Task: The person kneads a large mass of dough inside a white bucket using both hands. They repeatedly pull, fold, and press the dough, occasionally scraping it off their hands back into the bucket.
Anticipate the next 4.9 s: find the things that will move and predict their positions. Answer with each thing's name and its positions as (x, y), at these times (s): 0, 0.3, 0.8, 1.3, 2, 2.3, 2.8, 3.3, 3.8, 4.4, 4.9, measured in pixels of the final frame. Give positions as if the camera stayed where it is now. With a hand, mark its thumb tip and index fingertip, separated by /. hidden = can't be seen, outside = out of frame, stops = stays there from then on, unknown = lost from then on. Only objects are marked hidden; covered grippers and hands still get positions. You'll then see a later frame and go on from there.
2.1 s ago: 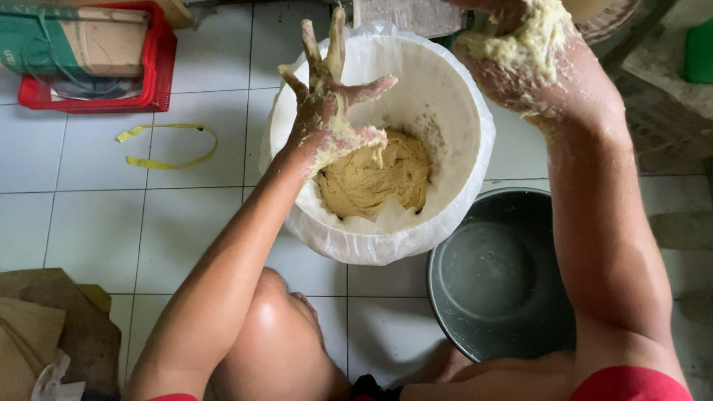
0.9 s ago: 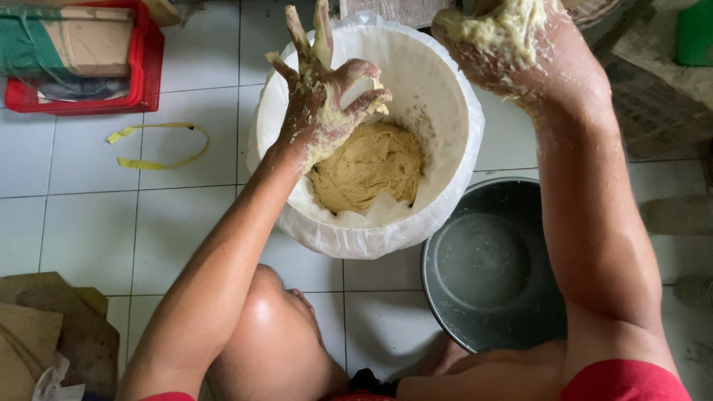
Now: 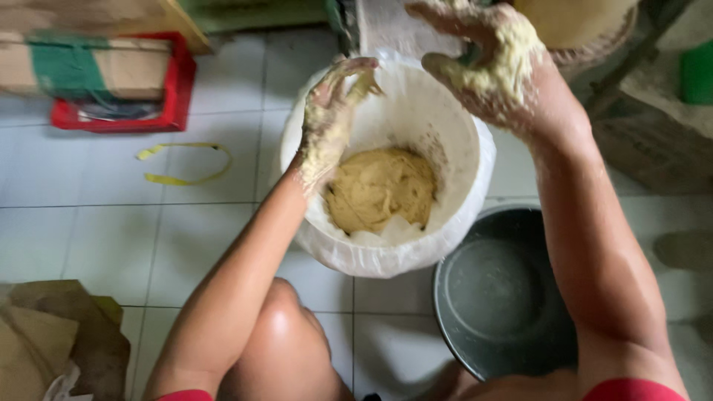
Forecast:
sticky yellow dough scraps: (507, 65) (312, 116) (310, 114) (316, 115) (310, 101) (328, 95) (320, 127) (320, 126) (317, 133) (321, 134) (319, 129)
left hand: (372, 93)/(373, 68) (325, 66)/(346, 50) (316, 69)/(328, 58) (325, 79)/(333, 67) (317, 73)/(328, 49) (332, 73)/(329, 47) (350, 93)/(339, 43) (345, 98)/(328, 40) (347, 86)/(334, 35) (364, 89)/(345, 42) (371, 91)/(334, 38)
right hand: (433, 63)/(425, 8) (426, 106)/(375, 66) (378, 193)/(319, 173) (372, 181)/(320, 156) (377, 167)/(328, 128) (380, 160)/(333, 119) (389, 145)/(354, 106) (389, 138)/(350, 91) (416, 119)/(375, 81) (405, 124)/(368, 91) (394, 151)/(357, 128)

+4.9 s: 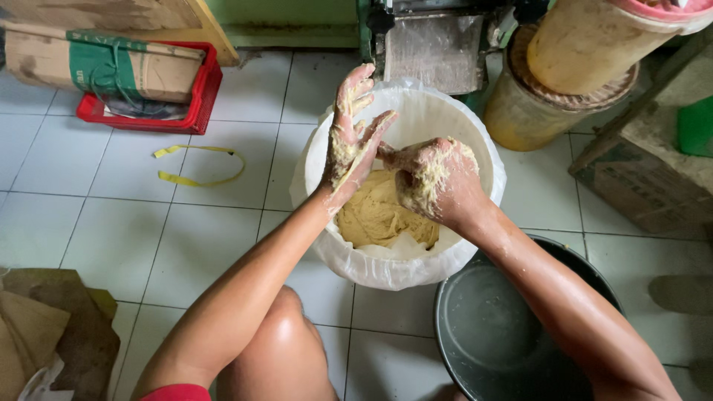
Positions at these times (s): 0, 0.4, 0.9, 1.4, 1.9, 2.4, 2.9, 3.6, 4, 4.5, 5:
sticky yellow dough scraps: (343, 150) (346, 151) (327, 139) (332, 143) (369, 106) (376, 112) (370, 113) (377, 106) (384, 111) (386, 93) (324, 148)
left hand: (395, 121)/(366, 71) (402, 123)/(366, 70) (361, 91)/(345, 67) (393, 125)/(387, 102) (422, 163)/(417, 145) (414, 148)/(418, 141) (419, 147)/(412, 141) (367, 100)/(382, 105) (366, 94)/(398, 100) (375, 111)/(390, 105) (376, 117)/(376, 101)
right hand: (411, 178)/(379, 153) (397, 188)/(378, 171) (406, 196)/(381, 180) (442, 124)/(404, 126) (436, 123)/(389, 136) (433, 134)/(415, 106) (454, 101)/(425, 107) (417, 161)/(382, 126) (405, 170)/(368, 126) (413, 159)/(390, 97) (428, 157)/(405, 118)

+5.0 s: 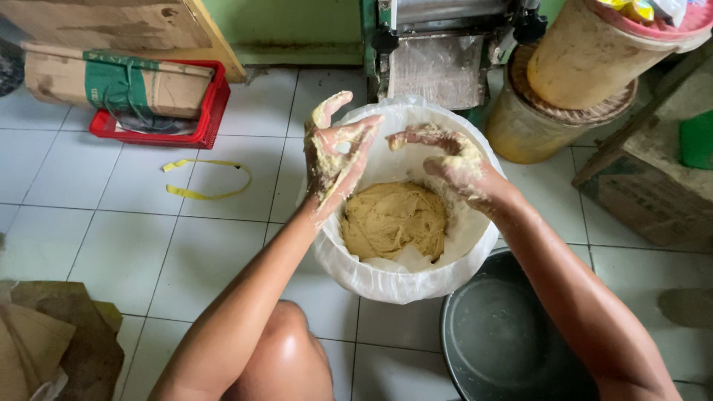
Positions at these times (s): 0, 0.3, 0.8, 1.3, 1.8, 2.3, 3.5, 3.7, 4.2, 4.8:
sticky yellow dough scraps: (328, 162) (346, 137) (374, 161) (415, 169) (352, 176) (402, 162) (470, 157) (466, 157) (445, 163) (431, 169)
left hand: (378, 132)/(378, 117) (408, 156)/(402, 136) (409, 190)/(410, 173) (408, 163)/(419, 172) (406, 167)/(402, 159) (405, 223)/(405, 141) (369, 131)/(383, 135) (367, 133)/(392, 137) (356, 127)/(381, 127) (366, 133)/(384, 128)
right hand: (428, 169)/(405, 133) (418, 178)/(401, 148) (479, 157)/(460, 134) (492, 166)/(458, 142) (459, 161)/(417, 146) (464, 152)/(421, 143) (415, 162)/(400, 160) (427, 164)/(416, 161) (415, 188)/(415, 182) (405, 193)/(401, 188)

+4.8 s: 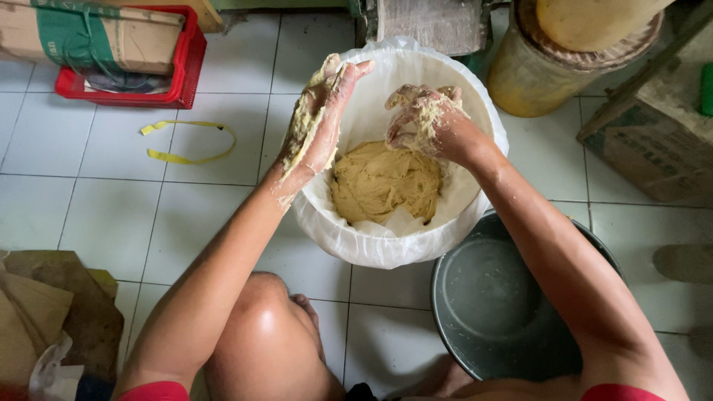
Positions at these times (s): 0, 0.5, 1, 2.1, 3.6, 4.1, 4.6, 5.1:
sticky yellow dough scraps: (427, 116) (260, 115) (339, 148) (396, 111) (286, 29) (343, 63) (403, 80) (398, 75)
left hand: (348, 72)/(371, 69) (320, 84)/(347, 78) (314, 77)/(374, 82) (393, 133)/(385, 109) (322, 50)/outside (336, 5)/outside (343, 64)/(331, 48) (376, 99)/(400, 55)
right hand: (399, 146)/(394, 141) (405, 144)/(402, 135) (446, 111)/(430, 107) (367, 72)/(371, 12) outside (385, 12)/outside (344, 1)/outside outside

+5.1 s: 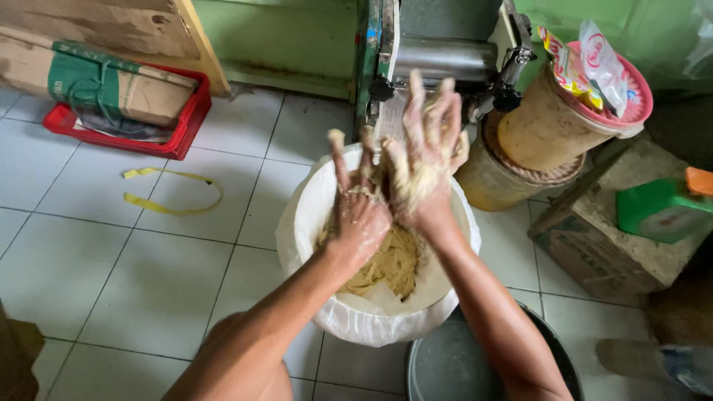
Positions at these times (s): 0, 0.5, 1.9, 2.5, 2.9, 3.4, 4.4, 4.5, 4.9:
sticky yellow dough scraps: (412, 182) (440, 171) (488, 168) (287, 161) (301, 165) (365, 192) (366, 203) (351, 200) (356, 201)
left hand: (387, 192)/(411, 164) (406, 202)/(426, 180) (348, 127)/(423, 132) (206, 96)/(291, 41) (235, 104)/(294, 54) (355, 147)/(364, 62) (291, 131)/(351, 48) (281, 127)/(342, 52) (289, 113)/(361, 67)
right hand: (406, 130)/(430, 82) (469, 129)/(485, 76) (540, 102)/(470, 91) (395, 197)/(350, 160) (432, 161)/(427, 114) (419, 144)/(343, 123) (477, 124)/(443, 71) (486, 129)/(471, 73) (513, 126)/(482, 69)

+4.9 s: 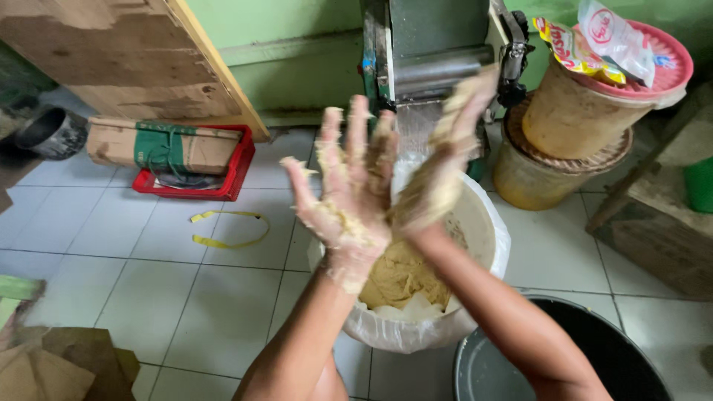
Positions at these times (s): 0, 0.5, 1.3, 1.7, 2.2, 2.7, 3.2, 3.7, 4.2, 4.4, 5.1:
sticky yellow dough scraps: (348, 217) (340, 208) (364, 203) (360, 207) (383, 212) (387, 202) (371, 201) (394, 221) (440, 237) (435, 245) (436, 246)
left hand: (277, 154)/(331, 104) (264, 195)/(304, 99) (352, 253)/(376, 147) (339, 217)/(342, 123) (338, 184)/(347, 133) (348, 180)/(352, 119) (356, 198)/(342, 106) (364, 162)/(380, 110) (399, 198)/(413, 148) (399, 196)/(417, 150) (400, 211)/(402, 149)
right hand: (473, 124)/(446, 77) (410, 144)/(389, 111) (406, 141)/(350, 109) (435, 137)/(413, 95) (452, 131)/(427, 80) (372, 164)/(356, 93) (370, 181)/(368, 142) (475, 192)/(459, 143) (509, 220)/(471, 180) (518, 230)/(479, 181) (547, 250)/(516, 196)

